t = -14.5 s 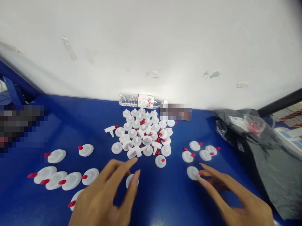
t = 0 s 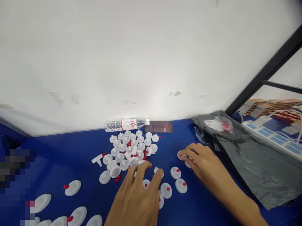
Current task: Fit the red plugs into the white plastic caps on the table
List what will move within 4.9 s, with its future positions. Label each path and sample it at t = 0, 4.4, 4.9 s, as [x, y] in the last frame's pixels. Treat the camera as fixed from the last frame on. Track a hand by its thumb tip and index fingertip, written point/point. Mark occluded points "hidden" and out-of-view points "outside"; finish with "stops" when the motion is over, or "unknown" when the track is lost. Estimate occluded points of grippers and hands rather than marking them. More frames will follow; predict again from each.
small red plug: hidden [151, 185] [142, 188]
left hand: [149, 187]/[162, 171] [125, 193]/[132, 186] unknown
right hand: [184, 156]/[180, 158] [152, 186]/[151, 187] [134, 192]/[130, 198]

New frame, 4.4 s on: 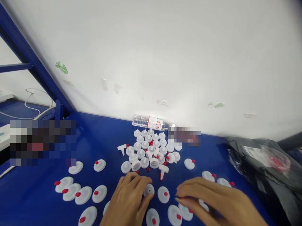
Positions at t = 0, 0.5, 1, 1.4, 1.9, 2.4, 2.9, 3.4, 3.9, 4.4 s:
small red plug: [178, 196] [166, 194] [156, 192] [149, 191] stops
white plastic cap: [163, 169] [163, 169] [163, 169] [162, 167] [162, 164] [161, 161] [167, 159] [178, 176] stops
small red plug: hidden hidden hidden hidden [161, 176] [167, 154] [173, 152] [181, 174] stops
right hand: [181, 199]/[177, 198] [152, 193]/[147, 197] [164, 168]/[165, 168] [174, 153]/[166, 152] [163, 178]/[161, 179] [171, 154]/[168, 155] [175, 156]/[176, 157] [186, 175]/[185, 181] [176, 163]/[171, 157] [175, 153]/[174, 158]

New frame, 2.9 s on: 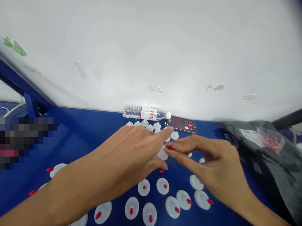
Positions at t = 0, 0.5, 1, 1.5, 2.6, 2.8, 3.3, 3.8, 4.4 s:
white plastic cap: [162, 153] [175, 168] stops
small red plug: [168, 147] [178, 166] stops
white plastic cap: hidden [167, 149] [168, 149] [171, 148] [175, 146] hidden hidden hidden hidden
white plastic cap: hidden hidden hidden hidden [149, 152] [151, 151] [154, 152] [157, 149] [165, 151]
left hand: [160, 162]/[169, 136] [140, 149]/[145, 156] [138, 150]/[150, 155] [140, 153]/[159, 150] [148, 153]/[152, 146] [146, 154]/[151, 147] [156, 158]/[148, 156] [162, 156]/[150, 153] [169, 158]/[160, 154]
right hand: [171, 150]/[172, 151] [183, 165]/[182, 172] [173, 153]/[167, 148] [171, 145]/[171, 149] [172, 148]/[170, 149] [168, 147]/[165, 148] [166, 150]/[162, 150] [169, 146]/[166, 147] [172, 152]/[165, 151]

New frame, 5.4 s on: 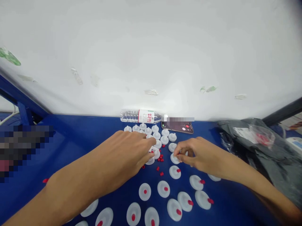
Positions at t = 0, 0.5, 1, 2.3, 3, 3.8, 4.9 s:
white plastic cap: hidden hidden [153, 163] [154, 154] [167, 149] [193, 168] hidden
small red plug: [162, 174] [162, 174] [163, 173] [165, 146] [178, 134] [190, 161] hidden
white plastic cap: hidden hidden hidden hidden hidden [157, 152] [166, 152]
left hand: [150, 151]/[154, 147] [136, 168]/[151, 163] [140, 159]/[147, 164] [136, 150]/[148, 151] [155, 142]/[157, 149] [143, 153]/[152, 155] [170, 147]/[170, 151]
right hand: [177, 155]/[175, 161] [172, 156]/[171, 158] [164, 170]/[167, 174] [167, 146]/[162, 146] [174, 139]/[173, 137] [191, 159]/[193, 165] [166, 161]/[163, 156]

